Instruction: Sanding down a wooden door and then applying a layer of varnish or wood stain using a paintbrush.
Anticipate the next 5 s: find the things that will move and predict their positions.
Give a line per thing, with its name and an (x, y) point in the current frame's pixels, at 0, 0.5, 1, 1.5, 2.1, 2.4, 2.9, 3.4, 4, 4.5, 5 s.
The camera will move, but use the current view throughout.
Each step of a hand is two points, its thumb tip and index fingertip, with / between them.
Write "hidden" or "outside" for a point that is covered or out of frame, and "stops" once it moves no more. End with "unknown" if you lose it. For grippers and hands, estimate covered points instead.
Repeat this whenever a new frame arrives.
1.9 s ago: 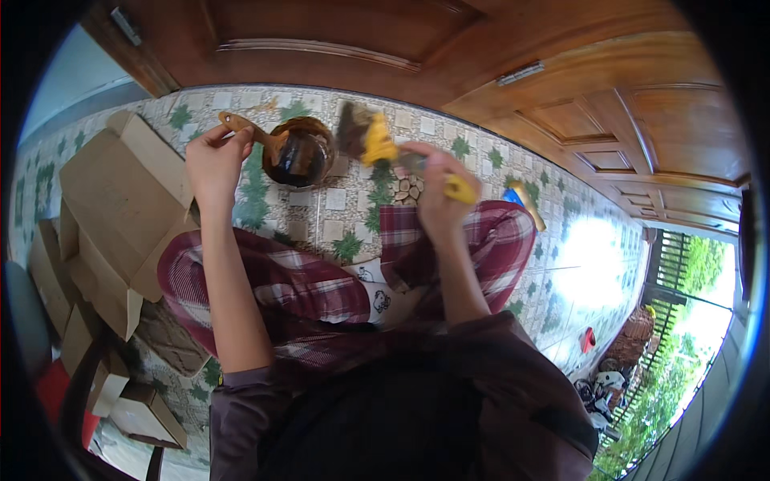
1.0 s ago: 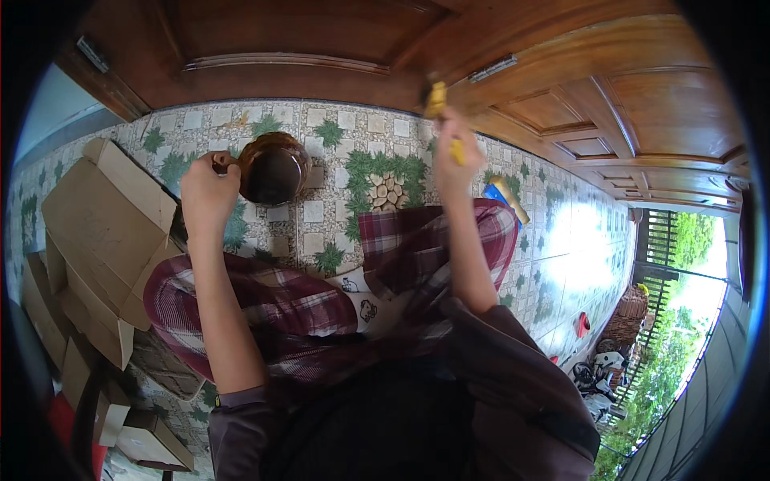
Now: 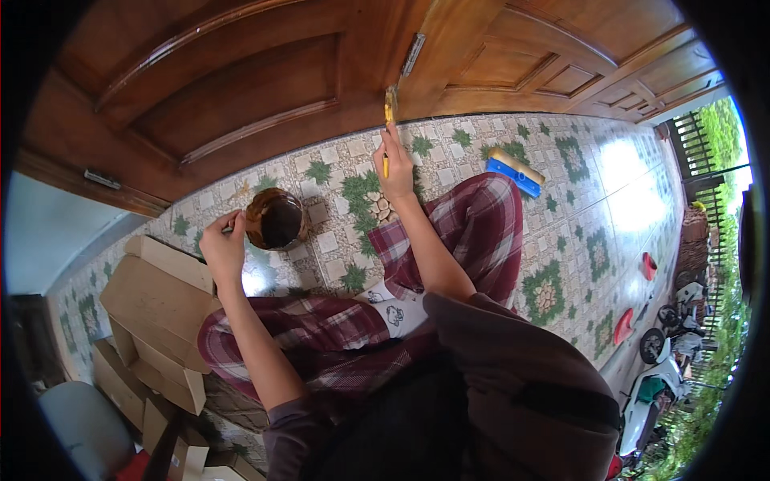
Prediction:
yellow-handled paintbrush: (390, 120) (391, 101) (379, 117) (328, 137) (347, 116) (315, 117) (211, 153) (307, 113) (178, 163) (171, 169) (173, 172)
brown-stained varnish pot with handle: (276, 220) (271, 223) (270, 223) (272, 221) (315, 215) (334, 219) (333, 216) (334, 217) (330, 218) (331, 216) (334, 213)
left hand: (242, 214)/(236, 212) (233, 220)/(219, 214) (234, 217)/(221, 214) (238, 218)/(224, 221) (282, 220)/(283, 216) (309, 230)/(291, 211) (331, 249)/(295, 204) (306, 237)/(288, 213) (303, 242)/(280, 217) (303, 235)/(283, 214) (314, 236)/(311, 231)
right hand: (382, 142)/(384, 128) (390, 119)/(389, 109) (362, 128)/(364, 122) (330, 164)/(328, 150) (357, 130)/(353, 113) (327, 127)/(323, 111) (217, 159)/(216, 147) (314, 116)/(313, 105) (181, 164)/(181, 157) (162, 173)/(163, 164) (177, 178)/(178, 169)

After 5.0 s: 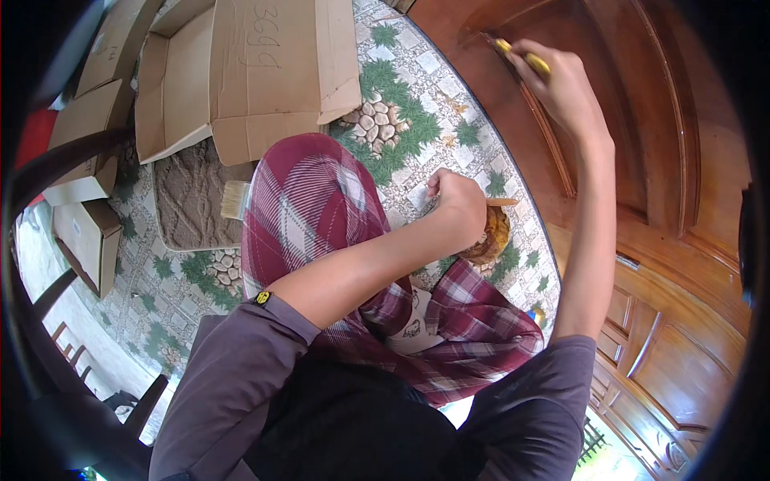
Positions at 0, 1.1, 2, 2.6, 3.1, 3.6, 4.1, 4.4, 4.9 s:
yellow-handled paintbrush: (513, 52) (500, 43) (547, 50) (550, 48) (508, 65) (489, 64) (590, 132) (510, 52) (573, 165)
brown-stained varnish pot with handle: (485, 234) (483, 232) (474, 231) (491, 236) (503, 241) (501, 239) (504, 248) (504, 247) (460, 220)
left hand: (453, 221)/(451, 210) (453, 224)/(449, 219) (455, 215)/(447, 217) (478, 212)/(472, 198) (495, 228)/(483, 214) (496, 225)/(478, 208) (505, 222)/(489, 211) (489, 232)/(486, 206) (426, 180)/(426, 178)
right hand: (511, 62)/(514, 57) (496, 63)/(497, 59) (547, 80)/(546, 67) (553, 55)/(548, 49) (513, 72)/(508, 65) (490, 70)/(492, 64) (576, 127)/(585, 125) (492, 66)/(502, 59) (551, 176)/(565, 171)

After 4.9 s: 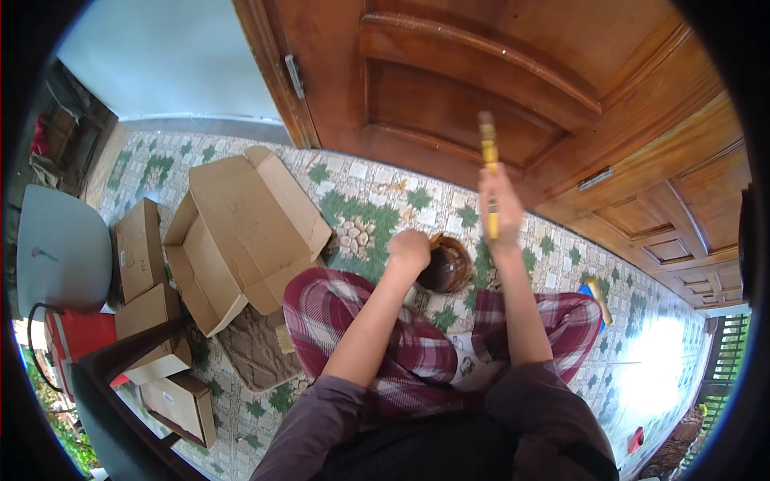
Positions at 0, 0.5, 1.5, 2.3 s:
yellow-handled paintbrush: (490, 162) (459, 160) (538, 166) (517, 224)
brown-stained varnish pot with handle: (443, 265) (427, 260) (439, 259) (452, 267)
left hand: (418, 252)/(419, 250) (387, 255)/(386, 252) (400, 251)/(398, 250) (375, 251)/(363, 227)
right hand: (483, 185)/(486, 172) (458, 184)/(460, 173) (522, 185)/(535, 170) (519, 229)/(513, 221)

